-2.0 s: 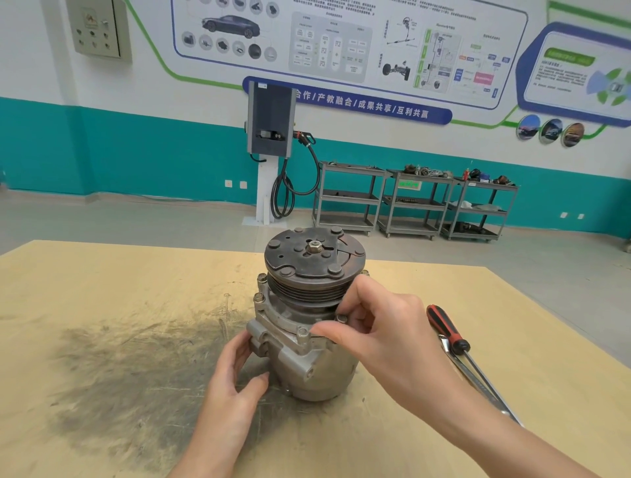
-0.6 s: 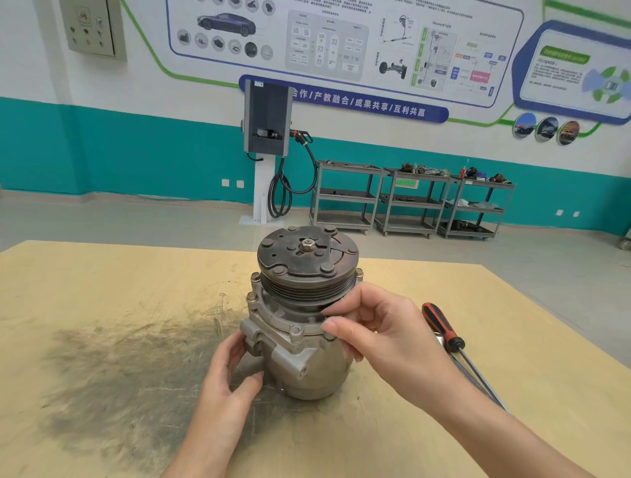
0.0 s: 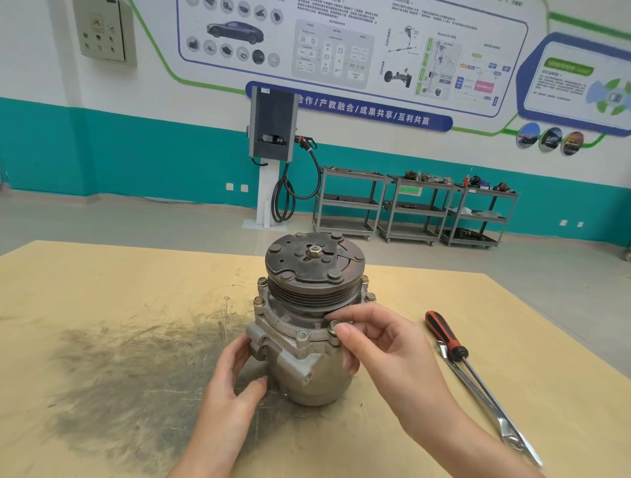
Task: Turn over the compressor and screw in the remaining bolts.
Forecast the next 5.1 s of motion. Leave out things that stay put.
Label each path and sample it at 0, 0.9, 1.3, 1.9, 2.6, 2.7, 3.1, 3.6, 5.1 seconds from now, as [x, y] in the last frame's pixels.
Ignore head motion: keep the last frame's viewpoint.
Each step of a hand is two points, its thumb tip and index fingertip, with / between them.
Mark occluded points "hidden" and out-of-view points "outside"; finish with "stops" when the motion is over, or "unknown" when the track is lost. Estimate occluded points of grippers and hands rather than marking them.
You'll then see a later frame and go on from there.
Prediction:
right hand: [331, 326]/[326, 318] [326, 333]/[342, 334] [337, 327]/[326, 328] [337, 331]/[332, 332] [332, 335]/[340, 332] [336, 327]/[333, 328] [333, 336]/[336, 330] [327, 333]/[334, 333] [328, 328]/[324, 329]

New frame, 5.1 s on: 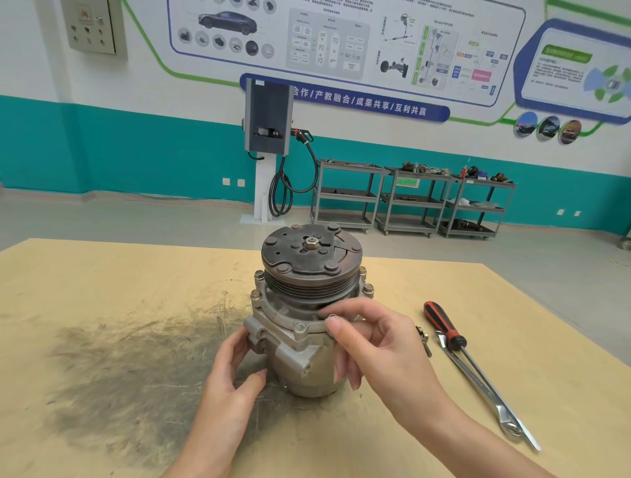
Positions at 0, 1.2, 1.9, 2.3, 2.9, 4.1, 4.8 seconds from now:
right hand: [326, 319]/[322, 320] [324, 313]/[326, 322] [329, 320]/[321, 324] [333, 321]/[319, 320] [329, 319]/[319, 322] [331, 315]/[319, 317] [338, 313]/[315, 317]

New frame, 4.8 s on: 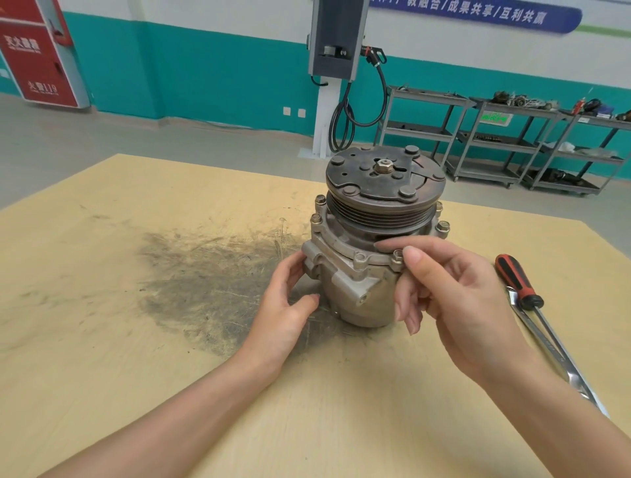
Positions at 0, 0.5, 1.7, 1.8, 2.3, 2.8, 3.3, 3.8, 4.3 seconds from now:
metal compressor with pulley: [375, 235] [372, 232] [371, 233] [372, 232] [371, 234] [368, 235] [366, 237] [368, 238] [359, 238]
brass-toned hex bolt: [397, 256] [395, 254] [388, 243] [386, 244] [384, 246] [380, 245] [386, 252] [383, 252] [377, 253]
right hand: [402, 248]/[376, 248] [403, 254]/[385, 253] [391, 248]/[392, 252] [388, 247]/[398, 252] [388, 248]/[394, 256] [390, 247]/[390, 256] [395, 251]/[379, 251] [391, 254]/[387, 256] [384, 255]/[386, 255]

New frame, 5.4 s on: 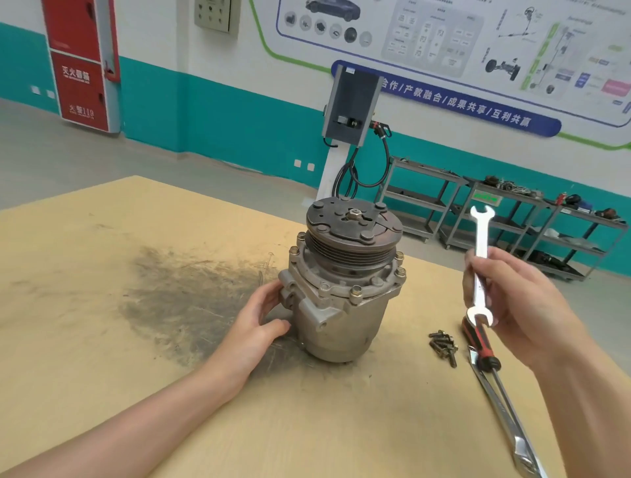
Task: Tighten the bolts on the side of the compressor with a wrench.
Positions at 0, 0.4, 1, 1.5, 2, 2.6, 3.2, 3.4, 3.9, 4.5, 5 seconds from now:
silver open-ended wrench: [481, 266] [423, 255] [426, 278] [425, 332] [339, 338] [456, 286] [423, 386] stops
brass-toned hex bolt: [356, 293] [356, 293] [359, 291] [354, 291] [354, 291] [401, 292] stops
left hand: [287, 326]/[288, 281] [287, 325]/[286, 280] [286, 325]/[286, 280] [286, 323]/[288, 280] [287, 326]/[291, 283] [287, 325]/[289, 283] [274, 327]/[282, 289] [281, 326]/[279, 287] [315, 348]/[287, 278] [311, 364]/[293, 289] [311, 339]/[278, 288]
right hand: [462, 263]/[459, 272] [424, 244]/[409, 253] [425, 268]/[413, 275] [390, 299]/[392, 298] [344, 301]/[347, 317] [400, 264]/[393, 293] [408, 358]/[427, 391] [398, 346]/[419, 381] [348, 363]/[381, 281] [345, 329]/[374, 275] [434, 278]/[426, 274]

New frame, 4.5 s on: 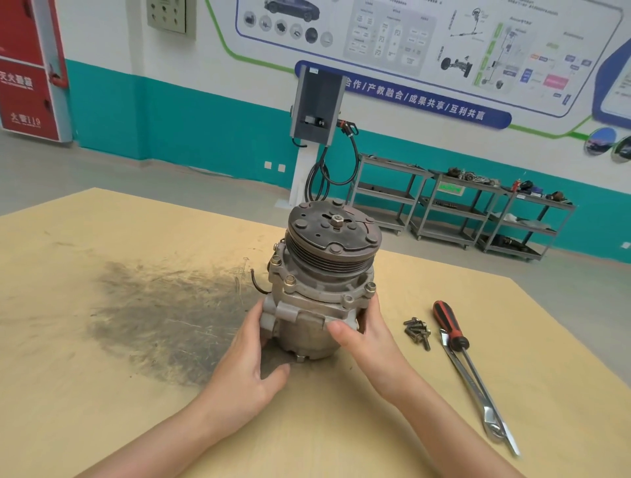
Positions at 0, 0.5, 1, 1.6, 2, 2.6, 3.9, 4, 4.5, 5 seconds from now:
dark hex bolt: hidden hidden hidden [421, 259] [364, 290] [363, 290] [355, 288] stops
left hand: [292, 363]/[270, 291] [291, 338]/[255, 292] [297, 344]/[266, 293] [300, 345]/[273, 293] [304, 341]/[263, 281] [300, 356]/[273, 296] [283, 348]/[277, 298] stops
right hand: [322, 326]/[347, 271] [404, 269]/[397, 266] [403, 308]/[418, 316] [423, 258]/[422, 250] [354, 297]/[362, 282] [357, 303]/[362, 284] [351, 292]/[349, 284] [354, 293]/[348, 284] [355, 290]/[353, 283] [359, 287]/[350, 288]

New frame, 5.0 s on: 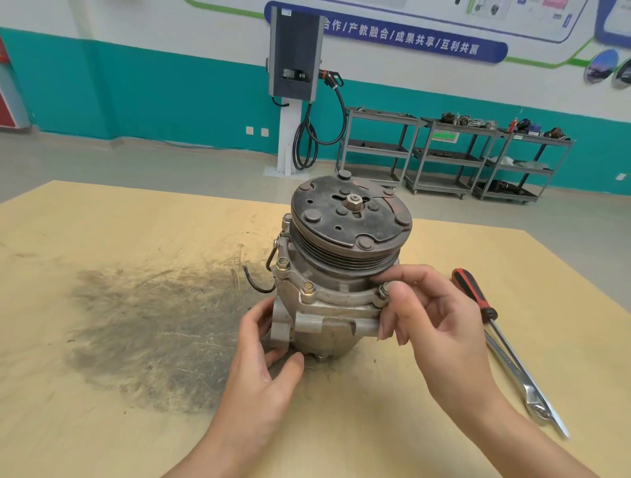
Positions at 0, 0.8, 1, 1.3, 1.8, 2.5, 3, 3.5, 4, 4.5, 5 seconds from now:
right hand: [389, 287]/[377, 287] [381, 291]/[380, 292] [387, 288]/[381, 290] [387, 288]/[372, 288] [379, 290]/[391, 299] [368, 288]/[385, 295] [377, 290]/[365, 287] [370, 292]/[399, 296] [386, 288]/[376, 284] [374, 290]/[394, 299] [382, 290]/[372, 289]

